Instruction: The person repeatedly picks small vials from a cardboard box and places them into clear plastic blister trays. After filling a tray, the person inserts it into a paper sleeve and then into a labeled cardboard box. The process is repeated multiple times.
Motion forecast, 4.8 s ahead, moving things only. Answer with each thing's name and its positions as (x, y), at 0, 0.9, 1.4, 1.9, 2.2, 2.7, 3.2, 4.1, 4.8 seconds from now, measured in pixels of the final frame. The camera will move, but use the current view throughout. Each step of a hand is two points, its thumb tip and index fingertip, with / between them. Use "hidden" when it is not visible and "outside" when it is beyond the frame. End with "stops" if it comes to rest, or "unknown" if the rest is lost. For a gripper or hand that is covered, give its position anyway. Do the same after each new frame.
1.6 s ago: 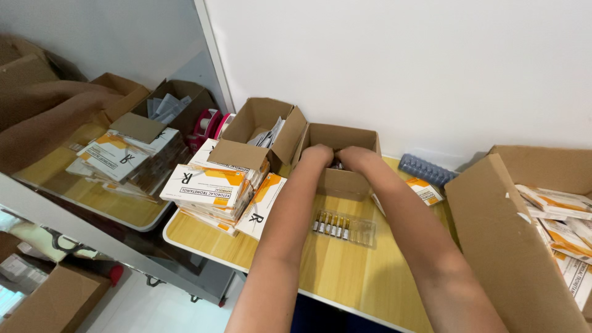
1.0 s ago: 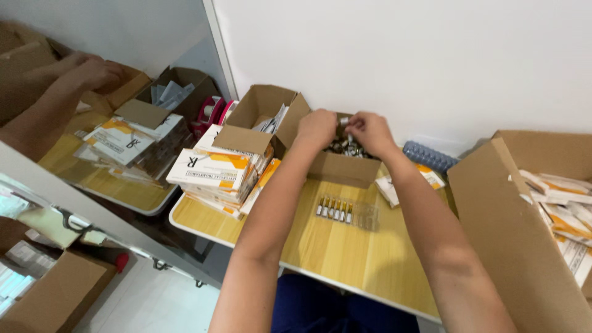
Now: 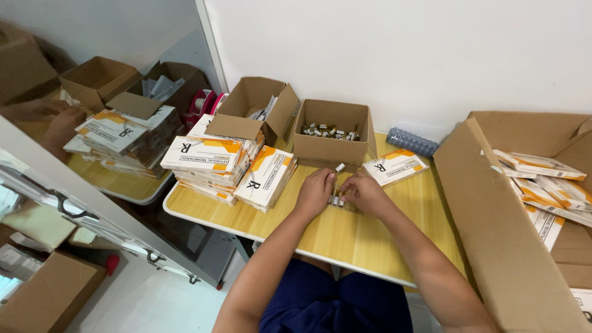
amber vial with white label: (339, 168) hidden hidden (341, 189) stops
amber vial with white label: hidden hidden hidden hidden hidden hidden hidden (336, 173) (349, 179)
left hand: (333, 173)/(331, 177) (328, 182)/(324, 178) (328, 181)/(323, 177) (332, 128)/(330, 123) (324, 143)/(330, 136) (323, 143)/(326, 140) (323, 140)/(323, 139) (327, 173)/(326, 174) (339, 181)/(337, 173)
right hand: (342, 201)/(344, 191) (349, 190)/(350, 190) (343, 198)/(342, 195) (359, 153)/(359, 149) (341, 125)/(337, 122) (335, 137)/(334, 138) (347, 123)/(348, 121) (346, 192)/(347, 188) (346, 180)/(347, 174)

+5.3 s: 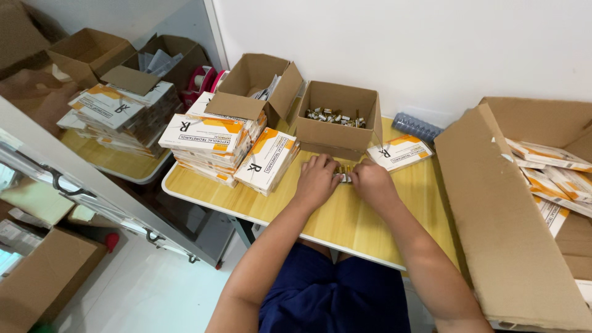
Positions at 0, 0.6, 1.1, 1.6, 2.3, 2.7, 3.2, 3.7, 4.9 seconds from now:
folded white paper leaflet: hidden hidden hidden hidden (257, 64) (260, 46) (316, 47) (362, 155) (313, 178)
left hand: (341, 177)/(338, 166) (320, 108)/(315, 102) (264, 95)/(259, 91) (262, 76)/(264, 76) (248, 59)/(253, 57) (252, 43)/(248, 40) (298, 39)/(291, 32) (347, 150)/(344, 139) (294, 186)/(293, 169)
right hand: (351, 175)/(356, 176) (355, 171)/(356, 161) (353, 163)/(356, 153) (351, 165)/(353, 158) (354, 166)/(356, 158) (355, 167)/(358, 160) (366, 148)/(372, 135) (369, 154)/(365, 148) (357, 179)/(353, 166)

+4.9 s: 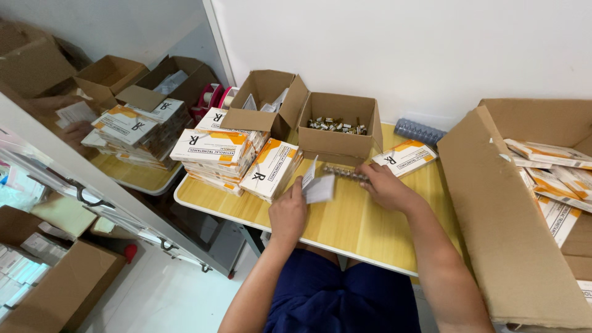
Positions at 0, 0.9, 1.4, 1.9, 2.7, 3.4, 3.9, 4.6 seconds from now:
clear plastic blister tray: (346, 174) (339, 196) (343, 199) (350, 202) stops
amber vial with white label: hidden (347, 200) (352, 202) (359, 202) hidden hidden hidden hidden
amber vial with white label: hidden (351, 200) (359, 202) (365, 205) stops
amber vial with white label: hidden (357, 201) (364, 202) (370, 205) stops
folded white paper leaflet: (317, 184) (326, 192) (335, 199) (344, 200) (334, 203) stops
white and orange Rx carton: (403, 158) (403, 158) (403, 158) (399, 164) (402, 154) (352, 184) (325, 186) (293, 199)
left hand: (301, 193)/(299, 177) (314, 192)/(309, 180) (319, 203)/(318, 190) (347, 199)/(336, 176) (382, 209)/(373, 175) (361, 204)/(366, 197) (332, 205)/(350, 215) (312, 224)/(329, 220)
right hand: (362, 185)/(358, 173) (344, 217)/(342, 180) (353, 222)/(345, 197) (384, 175)/(395, 163) (441, 136)/(443, 140) (379, 193)/(386, 181) (357, 195)/(343, 184) (343, 186)/(342, 160)

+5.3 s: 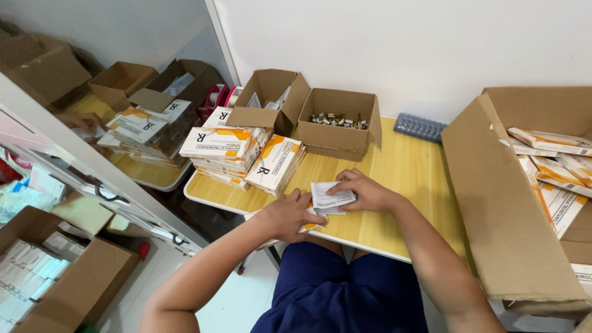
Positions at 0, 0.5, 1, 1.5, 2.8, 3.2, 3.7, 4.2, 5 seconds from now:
clear plastic blister tray: (339, 200) (335, 209) (333, 215) hidden hidden hidden hidden hidden hidden
folded white paper leaflet: (331, 196) (335, 209) (341, 213) hidden hidden hidden hidden hidden hidden
white and orange Rx carton: (287, 223) (291, 220) (301, 219) (305, 213) (353, 158) (350, 160) (357, 157) (274, 162) (271, 160)
left hand: (303, 239)/(324, 226) (303, 238)/(329, 229) (313, 237)/(343, 205) (329, 232)/(331, 182) (375, 165)/(334, 135) (374, 162)/(332, 137) (374, 176)/(342, 137) (291, 192)/(247, 177) (278, 186)/(268, 171)
right hand: (343, 213)/(329, 195) (352, 224)/(333, 212) (342, 227)/(328, 204) (339, 198)/(336, 194) (359, 152)/(359, 143) (357, 155)/(357, 152) (367, 160)/(362, 145) (298, 142)/(296, 134) (296, 160)/(301, 141)

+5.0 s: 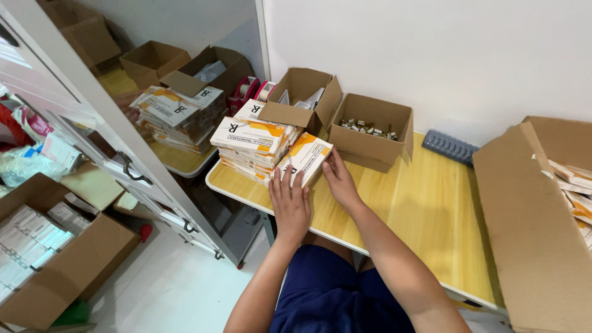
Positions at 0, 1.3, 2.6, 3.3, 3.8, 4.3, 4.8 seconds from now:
white and orange Rx carton: hidden outside (365, 192) (431, 191) (443, 186) stops
bluish stack of plastic trays: (450, 148) (450, 148) (446, 150) (455, 143) (449, 166) (430, 168) (426, 166)
left hand: (307, 188)/(300, 172) outside (371, 220)/(371, 177) (446, 215)/(449, 185) (435, 176)/(433, 174) (426, 174)/(424, 174) (421, 169)/(418, 169)
right hand: (324, 164)/(331, 146) (580, 262)/(590, 252) (453, 150)/(450, 142) (459, 127)/(454, 132) (452, 152)/(450, 146) (423, 158)/(434, 146) (419, 157)/(434, 141)

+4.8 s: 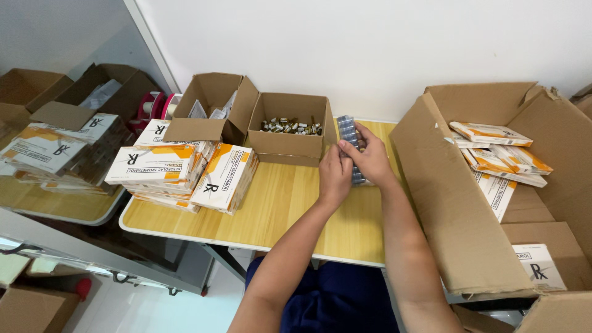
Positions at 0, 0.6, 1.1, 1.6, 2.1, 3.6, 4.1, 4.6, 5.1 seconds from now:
bluish stack of plastic trays: (352, 148) (348, 143) (347, 152) (378, 140) (369, 139) (365, 129) stops
clear plastic blister tray: hidden hidden hidden (319, 132) (330, 159) (316, 192) stops
amber vial with white label: hidden hidden hidden hidden hidden hidden (301, 161) (294, 203) (291, 206)
amber vial with white label: hidden hidden hidden hidden hidden hidden hidden (279, 150) (294, 180)
left hand: (345, 154)/(343, 154) (342, 153)/(340, 153) (340, 152)/(337, 153) (307, 141)/(314, 142) (321, 172)/(320, 173) (281, 124)/(281, 125) (278, 116)/(279, 115) (280, 149)/(278, 134) (289, 189)/(281, 166)
right hand: (341, 143)/(352, 123) (342, 138)/(357, 112) (337, 147)/(344, 117) (395, 124)/(370, 128) (378, 135)/(391, 122) (299, 124)/(300, 124) (303, 154)/(301, 150) (291, 192)/(287, 185) (298, 176)/(296, 173)

